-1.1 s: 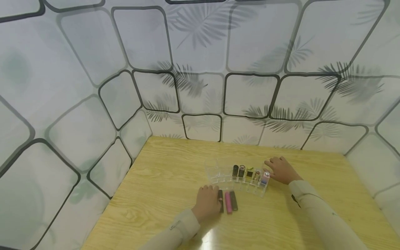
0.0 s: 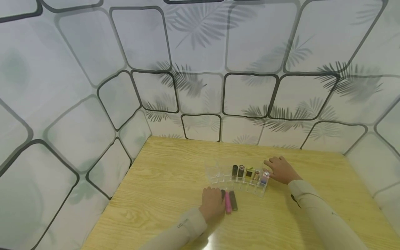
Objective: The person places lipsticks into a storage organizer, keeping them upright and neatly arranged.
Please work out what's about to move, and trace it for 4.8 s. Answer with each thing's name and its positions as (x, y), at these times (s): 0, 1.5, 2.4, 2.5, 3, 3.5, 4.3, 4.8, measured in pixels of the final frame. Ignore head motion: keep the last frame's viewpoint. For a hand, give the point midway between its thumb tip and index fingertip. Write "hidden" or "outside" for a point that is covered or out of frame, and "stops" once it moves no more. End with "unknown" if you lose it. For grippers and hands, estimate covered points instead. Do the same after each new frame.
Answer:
black lipstick: (223, 196) (222, 176) (227, 166) (227, 166) (227, 167) (227, 169) stops
left hand: (221, 198) (223, 177) (227, 167) (228, 166) (227, 168) stops

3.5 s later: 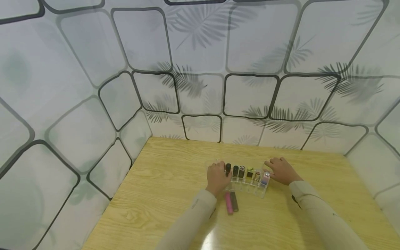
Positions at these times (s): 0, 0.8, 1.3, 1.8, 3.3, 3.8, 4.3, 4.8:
bright pink lipstick: (229, 203) (229, 203) (229, 203) (229, 203) (227, 199) (228, 197) (227, 197) (228, 193)
left hand: (228, 171) (227, 171) (228, 171) (225, 180) (225, 197) (224, 199) (221, 202) (226, 194)

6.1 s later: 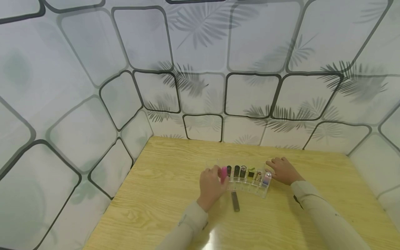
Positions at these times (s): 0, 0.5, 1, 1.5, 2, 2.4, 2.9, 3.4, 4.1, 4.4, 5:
bright pink lipstick: (224, 175) (222, 167) (222, 169) (221, 171) stops
left hand: (224, 175) (222, 168) (222, 169) (222, 172) (222, 173) (221, 172) (221, 174) (235, 187) (237, 192) (237, 191) (235, 197)

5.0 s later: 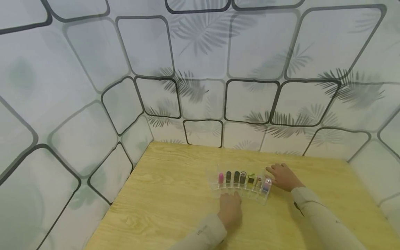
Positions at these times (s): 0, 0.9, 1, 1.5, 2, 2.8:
dark brown lipstick with metallic end: hidden (234, 195) (230, 191) (217, 176) (213, 174) (213, 174)
left hand: (235, 203) (232, 197) (229, 191) (218, 176) (214, 176) (214, 175)

